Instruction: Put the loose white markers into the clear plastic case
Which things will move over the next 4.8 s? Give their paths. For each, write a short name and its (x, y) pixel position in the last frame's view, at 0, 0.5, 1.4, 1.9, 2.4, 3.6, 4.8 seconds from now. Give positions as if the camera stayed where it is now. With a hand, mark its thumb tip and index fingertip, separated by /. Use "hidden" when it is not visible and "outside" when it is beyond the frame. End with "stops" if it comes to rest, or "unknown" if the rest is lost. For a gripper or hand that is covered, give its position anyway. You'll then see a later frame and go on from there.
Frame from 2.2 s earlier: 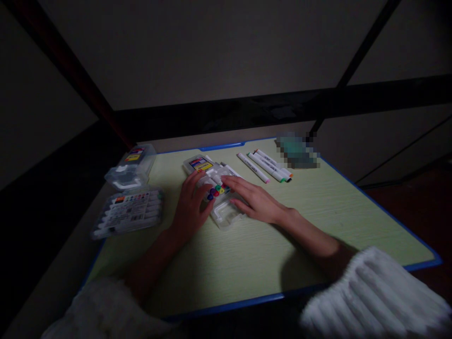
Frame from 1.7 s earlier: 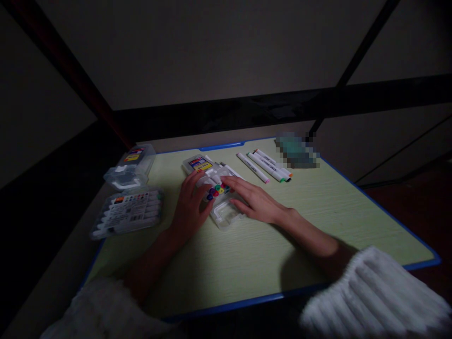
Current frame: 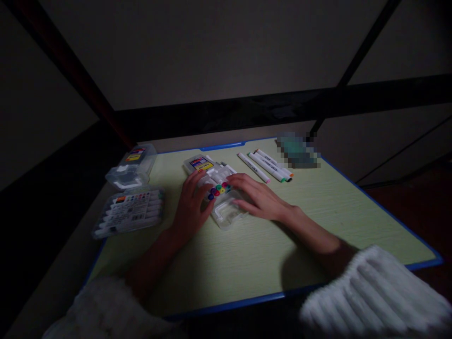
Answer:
right hand: (234, 204)/(225, 186) (240, 195)/(235, 197) (243, 201)/(237, 204) (244, 201)/(238, 205) (245, 199)/(239, 204) (244, 197)/(237, 200) (246, 197)/(237, 198)

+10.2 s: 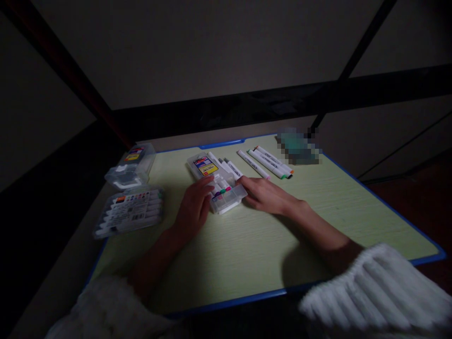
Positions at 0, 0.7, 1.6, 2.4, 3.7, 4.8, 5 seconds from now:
left hand: (210, 197)/(216, 191) (208, 198)/(216, 187) (222, 207)/(214, 181) (218, 204)/(214, 187) (217, 203)/(217, 186) (218, 201)/(219, 187) (217, 202)/(221, 190)
right hand: (246, 194)/(239, 191) (247, 194)/(236, 184) (234, 203)/(227, 177) (234, 194)/(233, 184) (233, 195)/(234, 187) (234, 200)/(221, 188) (234, 200)/(222, 189)

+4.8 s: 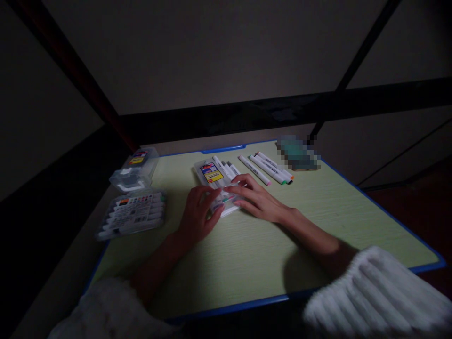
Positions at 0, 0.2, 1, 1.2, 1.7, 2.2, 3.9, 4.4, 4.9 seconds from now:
clear plastic marker case with yellow label: (218, 186) (218, 186) (219, 186) (218, 186) (217, 185) (217, 186) (264, 201) (255, 186) (244, 173)
left hand: (220, 205)/(222, 192) (220, 206)/(225, 195) (219, 206)/(224, 196) (219, 206)/(223, 196) (219, 206)/(222, 197) (219, 209)/(222, 198) (220, 214)/(220, 184) (225, 220)/(219, 188) (221, 211)/(207, 183)
right hand: (236, 204)/(224, 192) (237, 205)/(225, 194) (236, 205)/(225, 195) (235, 205)/(228, 187) (229, 209)/(232, 194) (230, 213)/(238, 198) unknown

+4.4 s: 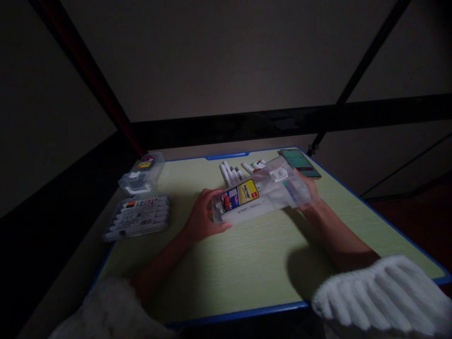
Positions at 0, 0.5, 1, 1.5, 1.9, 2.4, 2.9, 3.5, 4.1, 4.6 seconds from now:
clear plastic marker case with yellow label: (260, 193) (249, 180) (189, 158) (169, 163) (173, 165) (178, 168) stops
left hand: (230, 226)/(225, 194) (227, 216)/(214, 188) (184, 184)/(165, 170) (169, 183)/(149, 175) (173, 184)/(151, 176) (176, 185)/(156, 174) (178, 184)/(157, 175) (180, 187)/(159, 176) (175, 188)/(169, 175) (176, 186)/(167, 174)

